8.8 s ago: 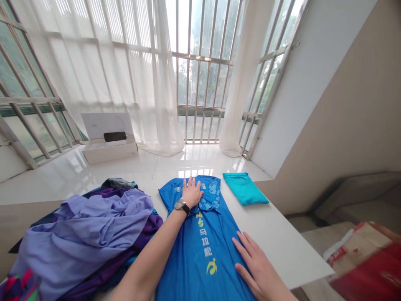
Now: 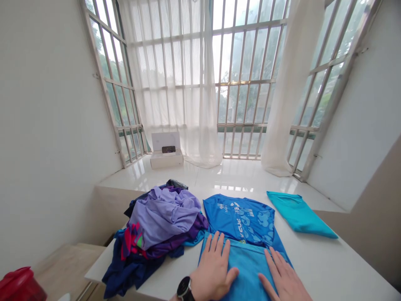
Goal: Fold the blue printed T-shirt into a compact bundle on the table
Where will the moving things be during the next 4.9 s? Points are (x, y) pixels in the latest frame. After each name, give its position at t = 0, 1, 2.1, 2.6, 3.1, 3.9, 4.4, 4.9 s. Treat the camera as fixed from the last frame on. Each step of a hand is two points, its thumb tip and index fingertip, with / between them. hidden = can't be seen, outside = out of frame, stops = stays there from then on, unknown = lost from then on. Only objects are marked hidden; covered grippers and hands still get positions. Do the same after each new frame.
blue printed T-shirt: (244, 247) (244, 236) stops
left hand: (239, 272)/(232, 241) (235, 261)/(228, 232) (232, 257)/(225, 231) stops

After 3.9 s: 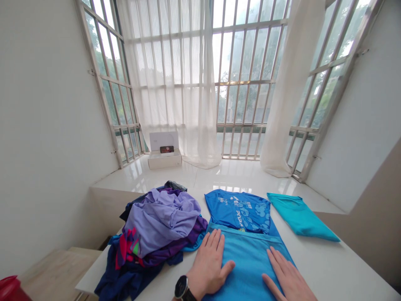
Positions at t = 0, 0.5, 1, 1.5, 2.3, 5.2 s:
blue printed T-shirt: (244, 242) (245, 242) (245, 242) (245, 242) (246, 248) (248, 261)
right hand: (262, 276)/(264, 252) (261, 276)/(265, 252) (261, 275)/(266, 251) (262, 276)/(266, 252) (269, 297)/(269, 265) unknown

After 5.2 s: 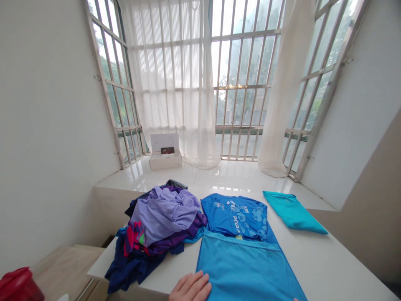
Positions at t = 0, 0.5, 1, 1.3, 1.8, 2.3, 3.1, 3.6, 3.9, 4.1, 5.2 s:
blue printed T-shirt: (243, 249) (251, 256) (261, 265) (248, 251) (247, 254) (245, 249) (245, 246) (256, 253) (245, 251) (237, 242) (235, 220)

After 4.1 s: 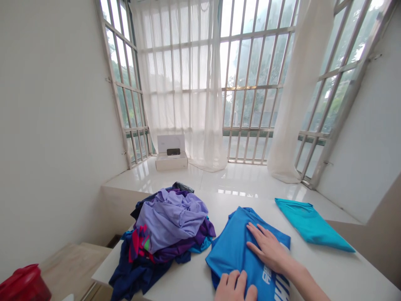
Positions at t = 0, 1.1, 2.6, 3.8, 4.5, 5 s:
blue printed T-shirt: (247, 253) (245, 229) (244, 228) (243, 226) (243, 227) (244, 230)
left hand: (256, 298)/(253, 288) (238, 271)/(243, 246) (226, 223)/(227, 224) (241, 263)/(242, 263) (246, 261)/(240, 260) (241, 245)/(241, 248)
right hand: (247, 241)/(246, 226) (249, 239)/(248, 224) (246, 241)/(241, 240) (254, 229)/(251, 232) (246, 238)/(243, 239) (253, 229)/(259, 223)

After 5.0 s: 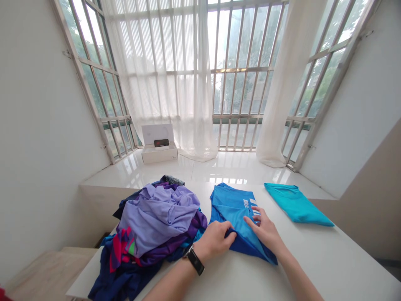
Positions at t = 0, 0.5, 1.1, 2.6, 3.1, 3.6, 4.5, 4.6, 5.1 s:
blue printed T-shirt: (237, 219) (237, 219) (237, 221) (256, 253) (276, 258) (265, 251) (238, 225) (236, 222) (233, 217)
left hand: (234, 235)/(234, 237) (230, 230)/(229, 228) (228, 218)/(232, 214) (252, 265)/(240, 249) (257, 274)/(250, 261) (240, 244)/(234, 240) (247, 272)/(235, 225) (244, 264)/(233, 223) (242, 254)/(239, 245)
right hand: (245, 217)/(250, 210) (247, 214)/(248, 204) (255, 245)/(247, 235) (267, 273)/(261, 250) unknown

